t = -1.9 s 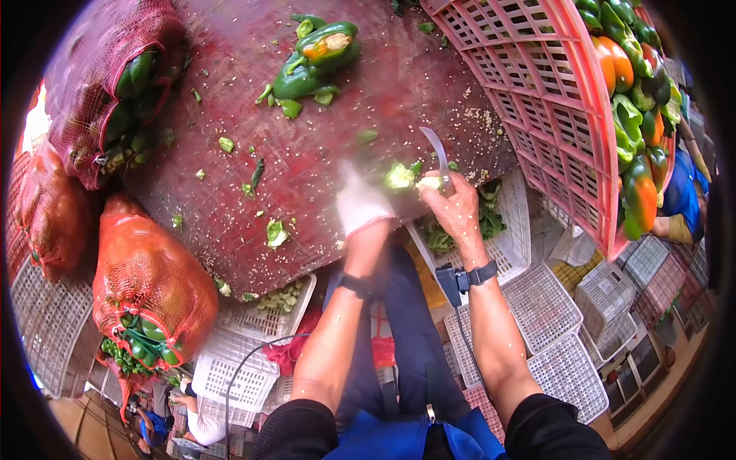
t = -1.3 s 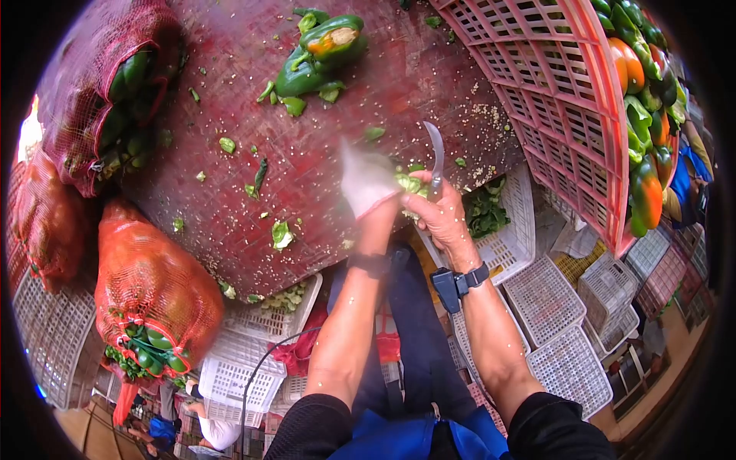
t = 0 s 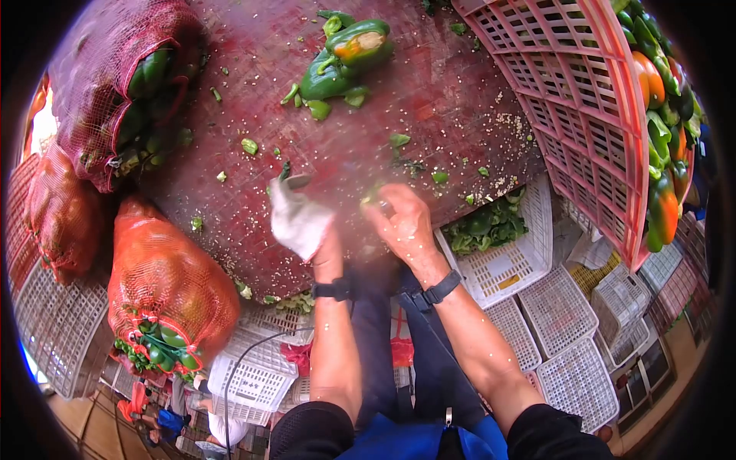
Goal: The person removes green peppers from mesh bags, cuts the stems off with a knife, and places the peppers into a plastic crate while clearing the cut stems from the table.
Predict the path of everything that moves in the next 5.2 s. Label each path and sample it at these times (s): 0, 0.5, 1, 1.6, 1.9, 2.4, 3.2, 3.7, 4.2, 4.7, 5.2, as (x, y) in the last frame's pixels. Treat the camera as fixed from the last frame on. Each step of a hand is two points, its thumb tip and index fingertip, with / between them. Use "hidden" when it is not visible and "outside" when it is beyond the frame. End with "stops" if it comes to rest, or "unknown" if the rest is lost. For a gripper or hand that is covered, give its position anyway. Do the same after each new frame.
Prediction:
curved knife: (418, 166) (435, 162) (443, 194) (492, 154) (445, 68) (429, 124) (406, 181) (454, 155) (437, 141) (404, 171) (503, 196)
green and orange pepper: (359, 43) (359, 43) (359, 43) (382, 43) (422, 109) (374, 144) (362, 152) (383, 177) (400, 231) (389, 228) (400, 213)
pale pepper core with stem: (373, 201) (411, 215) (376, 238) (376, 238) (376, 238) (376, 238) (376, 238) (376, 238) hidden hidden hidden
left hand: (306, 197)/(283, 176) (328, 194)/(315, 183) (355, 212)/(347, 197) (373, 31)/(367, 18) (400, 98)/(409, 67) (303, 122)/(359, 110) (341, 158)/(337, 137) (341, 132)/(360, 123) (304, 160)/(373, 165) (389, 198)/(328, 156) (327, 162)/(326, 139)
right hand: (368, 211)/(376, 199) (408, 191)/(405, 191) (429, 223)/(432, 216) (470, 183)/(478, 170) (428, 126)/(439, 90) (396, 168)/(410, 138) (406, 198)/(417, 196) (429, 220)/(444, 165) (426, 238)/(423, 184) (425, 258)/(421, 217) (462, 199)/(479, 178)

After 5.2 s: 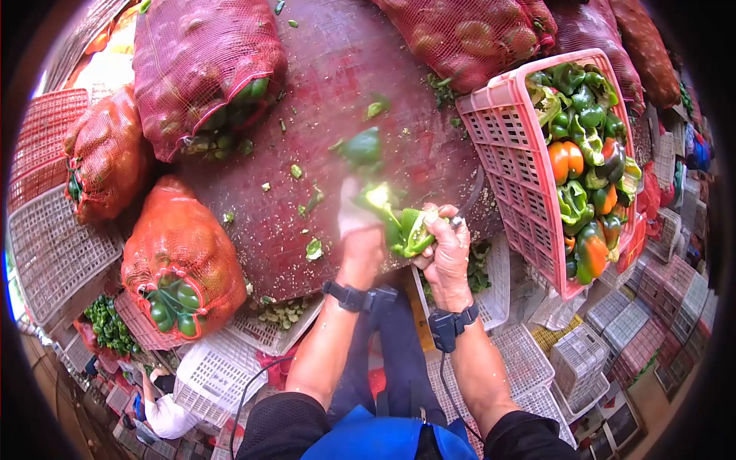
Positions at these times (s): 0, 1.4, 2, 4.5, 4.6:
curved knife: (453, 221) (372, 183) hidden (406, 224) (395, 230)
green and orange pepper: (400, 224) (350, 222) (303, 249) hidden hidden
left hand: (367, 191)/(367, 180) (331, 192)/(355, 193) (271, 220)/(300, 216) (341, 133)/(336, 127) (365, 128)/(365, 116)
right hand: (432, 220)/(442, 212) (359, 210)/(361, 197) (341, 222)/(344, 204) (385, 248)/(410, 213) (374, 258)/(405, 221)

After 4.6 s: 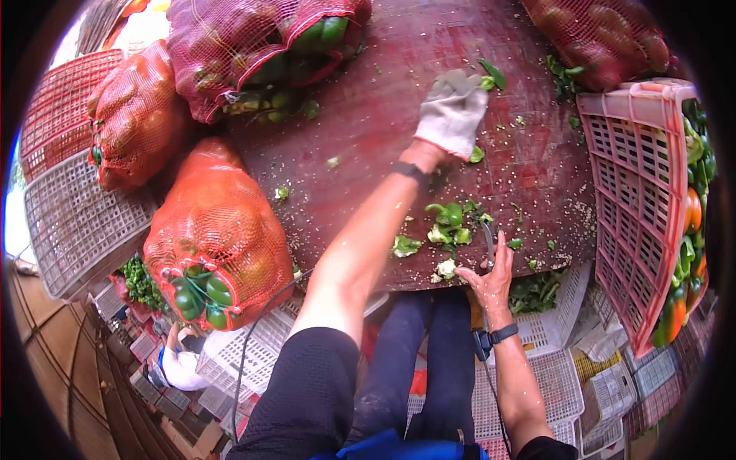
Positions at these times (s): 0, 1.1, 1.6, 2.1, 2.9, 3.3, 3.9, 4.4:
curved knife: (489, 242) (313, 87) (294, 68) (456, 231) (513, 211) (577, 256) (463, 221) (491, 200)
purple-red mesh bag of peppers: (265, 44) (265, 44) (240, 2) outside outside outside (357, 69) (365, 87)
left hand: (476, 106)/(476, 91) (264, 112)/(260, 103) (286, 89)/(281, 88) (282, 79)/(284, 84) (356, 167)/(358, 155) (464, 144)/(457, 151) (426, 244)/(447, 224) (392, 280)/(399, 272)
right hand: (458, 271)/(502, 232) (322, 117)/(333, 112) (295, 97)/(305, 91) (444, 255)/(443, 251) (493, 237)/(488, 234) (553, 279)/(543, 275) (484, 237)/(497, 237) (498, 218)/(509, 217)

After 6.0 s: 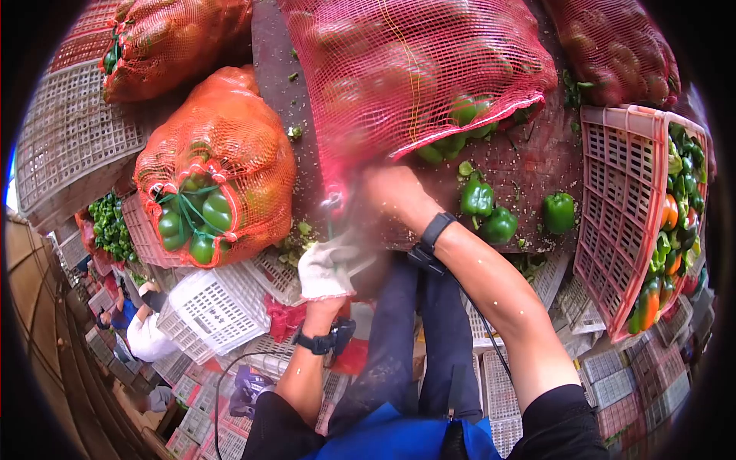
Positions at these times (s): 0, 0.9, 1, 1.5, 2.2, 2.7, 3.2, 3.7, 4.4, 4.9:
curved knife: hidden (517, 283) (507, 293) (435, 393) (533, 279) (509, 318) (510, 308) (515, 294) (514, 282) (513, 286)
purple-red mesh bag of peppers: (408, 69) (397, 87) stops
left hand: (343, 260)/(343, 252) (284, 309)/(271, 282) (317, 300)/(308, 270) (328, 363)/(330, 340) (394, 271)/(406, 258) (431, 281)/(437, 264) (415, 230)/(418, 223) (395, 174)/(388, 171) (370, 161)/(364, 159) (366, 170)/(360, 168)
right hand: (374, 188)/(380, 186) (513, 295)/(516, 301) (502, 306)/(505, 311) (424, 409)/(432, 406) (513, 295)/(515, 296) (493, 321)/(495, 320) (495, 314)/(497, 312) (498, 299)/(499, 299) (497, 288)/(497, 289) (496, 292)/(497, 293)

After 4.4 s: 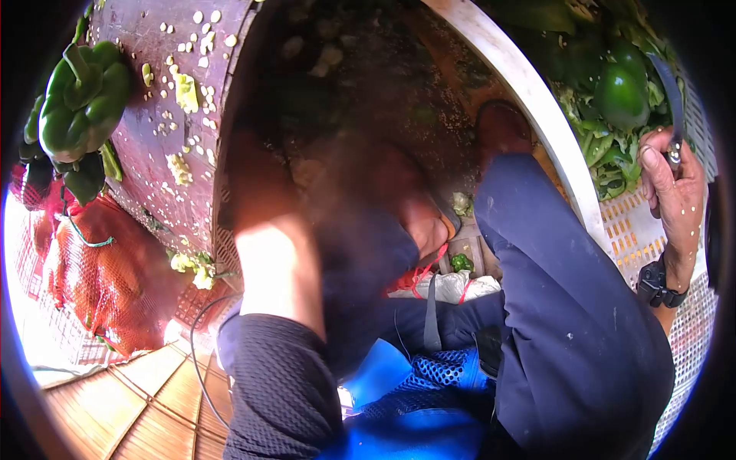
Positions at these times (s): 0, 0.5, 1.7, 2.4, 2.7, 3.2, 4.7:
curved knife: (674, 106) (674, 121) hidden (646, 108) (647, 107) hidden hidden
left hand: (273, 91)/(270, 96) (280, 104)/(278, 108) (342, 183)/(340, 181) (366, 125)/(364, 123) (400, 113)/(396, 109) (354, 118)/(381, 111) unknown
right hand: (646, 147)/(645, 149) (647, 160)/(649, 163) (628, 156)/(629, 159) (620, 145)/(620, 150) (621, 144)/(620, 150) (678, 166)/(655, 165) unknown

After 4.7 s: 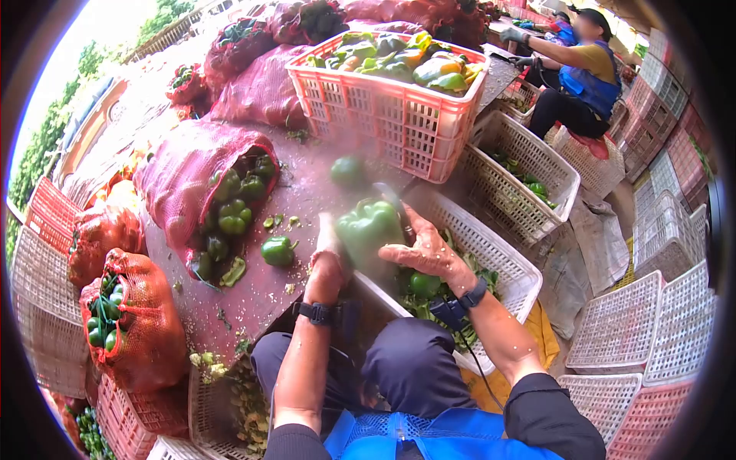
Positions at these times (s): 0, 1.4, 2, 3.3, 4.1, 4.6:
curved knife: (394, 202) (456, 217) hidden hidden hidden (351, 186)
large green pepper: (370, 232) (373, 241) (390, 240) (397, 244) (390, 245) hidden
round green pepper: (348, 171) (348, 171) (348, 171) (348, 171) (340, 173) (329, 208)
left hand: (321, 212)/(354, 214) (333, 215)/(368, 222) (386, 250)/(380, 235) (400, 254)/(391, 242) (227, 260)/(220, 262) (307, 202)/(315, 203)
right hand: (386, 253)/(390, 196) (427, 253)/(446, 212) (401, 244)/(389, 223) (389, 254)/(391, 231) (343, 190)/(339, 150) (335, 224)/(338, 191)

